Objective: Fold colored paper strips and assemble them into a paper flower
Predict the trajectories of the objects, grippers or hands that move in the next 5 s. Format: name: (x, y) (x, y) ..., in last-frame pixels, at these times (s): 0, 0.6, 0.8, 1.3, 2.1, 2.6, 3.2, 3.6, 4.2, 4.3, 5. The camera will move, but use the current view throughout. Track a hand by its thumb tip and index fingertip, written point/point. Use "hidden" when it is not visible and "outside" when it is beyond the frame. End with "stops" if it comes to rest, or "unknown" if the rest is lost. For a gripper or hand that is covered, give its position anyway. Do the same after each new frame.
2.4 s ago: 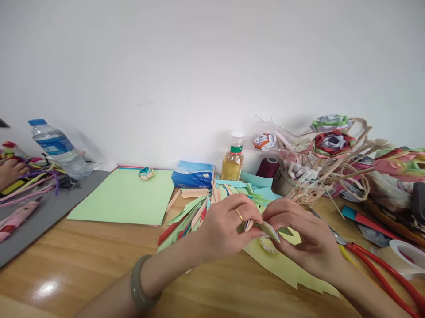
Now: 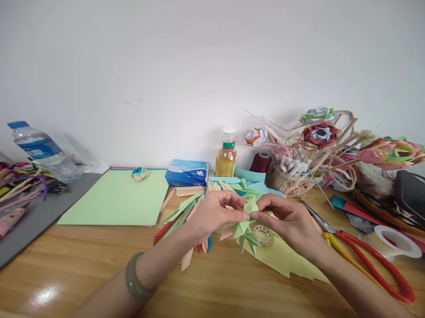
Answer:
green and peach folded paper flower: (244, 228) (244, 230) (245, 230) (248, 227) (245, 204) (245, 200) (247, 191) (245, 195) (244, 199) (246, 203) (244, 219)
left hand: (253, 217)/(245, 209) (247, 213)/(239, 212) (243, 215)/(238, 215) (249, 202)/(250, 196) (241, 201)/(238, 203) (238, 198)/(234, 204) (240, 201)/(243, 183) (244, 207)/(248, 203) (245, 204)/(247, 202) (246, 204)/(248, 196) (239, 210)/(243, 208)
right hand: (252, 214)/(257, 218) (255, 213)/(257, 218) (254, 215)/(254, 218) (260, 213)/(258, 221) (251, 208)/(257, 220) (250, 207)/(258, 221) (256, 206)/(253, 209) (252, 209)/(250, 211) (258, 200)/(258, 212) (271, 189)/(265, 197) (259, 206)/(252, 209)

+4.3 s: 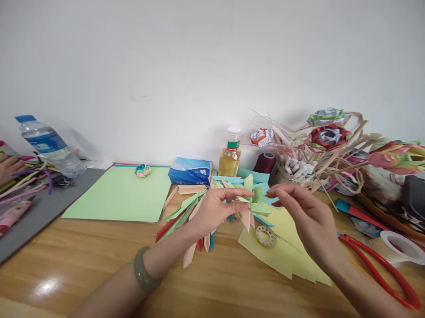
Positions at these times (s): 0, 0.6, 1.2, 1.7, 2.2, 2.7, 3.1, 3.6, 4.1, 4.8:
green and peach folded paper flower: (250, 203) (248, 219) (247, 222) (241, 210) (243, 209) (243, 211) (245, 211) (248, 218) (254, 227) (258, 224)
left hand: (250, 204)/(252, 196) (244, 210)/(248, 208) unknown
right hand: (277, 190)/(270, 198) (265, 207)/(257, 209) (262, 214)/(250, 208) (254, 240)/(258, 227) (254, 218)/(259, 216) (254, 215)/(252, 208) (259, 211)/(256, 209) (264, 217)/(259, 215) (286, 203)/(277, 197) (262, 212)/(259, 209)

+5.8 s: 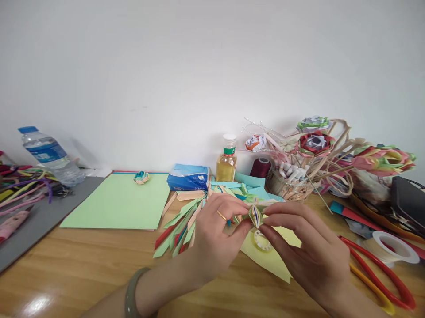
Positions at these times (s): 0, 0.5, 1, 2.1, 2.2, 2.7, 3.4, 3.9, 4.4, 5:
green and peach folded paper flower: (256, 216) (258, 235) (258, 254) (251, 236) (251, 234) (249, 230) (250, 214) (247, 200) stops
left hand: (248, 217)/(250, 217) (257, 231)/(247, 232) (259, 238)/(243, 223) (255, 227)/(245, 218) (252, 225)/(243, 216) (250, 217)/(243, 213) (248, 205)/(245, 205) (237, 206)/(247, 213) (238, 209)/(249, 216) (247, 223)/(252, 225)
right hand: (264, 220)/(265, 226) (259, 229)/(265, 233) (257, 246)/(262, 239) (252, 223)/(260, 227) (252, 222)/(260, 227) (256, 215)/(257, 224) (266, 210)/(261, 210) (258, 211)/(261, 217) (256, 209)/(263, 220) (257, 219)/(254, 216)

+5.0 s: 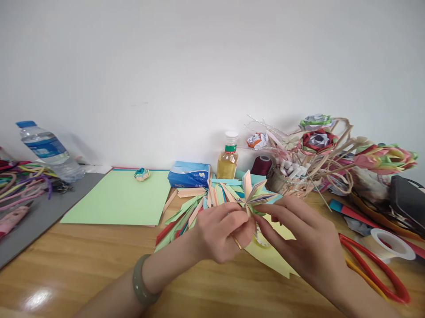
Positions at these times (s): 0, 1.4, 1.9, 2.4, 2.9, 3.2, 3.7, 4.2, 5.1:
green and peach folded paper flower: (251, 200) (246, 202) (250, 205) (249, 198) (245, 199) (249, 199) (249, 198) (251, 201) (252, 221)
left hand: (249, 219)/(255, 222) (249, 227)/(257, 228) (245, 226)/(256, 225) (239, 208)/(248, 214) (238, 203)/(240, 204) (241, 209)/(244, 196) (240, 199)/(244, 201) (241, 199)/(244, 204) unknown
right hand: (259, 216)/(256, 213) (255, 210)/(257, 217) (256, 208)/(259, 220) (258, 209)/(257, 205) (260, 205)/(264, 206) (252, 212)/(251, 211) (254, 206)/(251, 208) (254, 208)/(252, 213) (258, 217)/(253, 209)

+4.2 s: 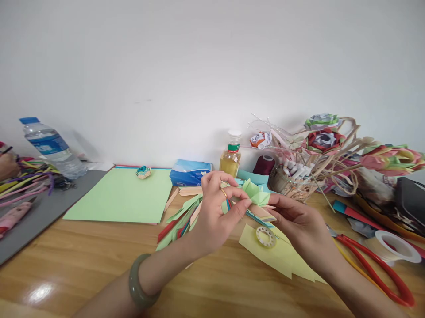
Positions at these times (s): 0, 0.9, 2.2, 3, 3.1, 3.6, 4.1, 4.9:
green and peach folded paper flower: (255, 201) (256, 221) (253, 227) (251, 225) (251, 225) (250, 214) (260, 221) (254, 226)
right hand: (258, 208)/(256, 213) (263, 217)/(257, 209) (278, 235)/(261, 232) (280, 246)/(263, 236) (281, 250)/(263, 238) (293, 218)/(281, 213) (269, 201)/(259, 194) (260, 208)/(256, 202)

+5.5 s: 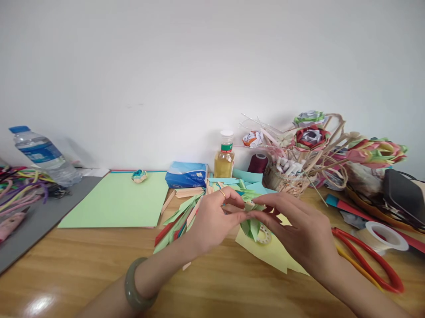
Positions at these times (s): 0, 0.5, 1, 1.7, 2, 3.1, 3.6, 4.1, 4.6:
green and peach folded paper flower: (250, 218) (253, 216) (254, 217) (253, 220) (254, 219) (251, 218) (252, 220) (251, 229) (251, 229)
left hand: (256, 213)/(242, 208) (250, 215)/(244, 209) (248, 214)/(245, 211) (253, 215)/(243, 208) (252, 216)/(244, 208) (255, 216)/(251, 212) (257, 219)/(247, 216) (256, 227)/(246, 215) (255, 223)/(245, 216)
right hand: (254, 209)/(254, 205) (257, 212)/(260, 212) (256, 213)/(261, 215) (259, 214)/(262, 211) (259, 216)/(260, 211) (257, 217)/(257, 218) (259, 217)/(255, 218) (253, 216)/(253, 217) (251, 217)/(252, 217)

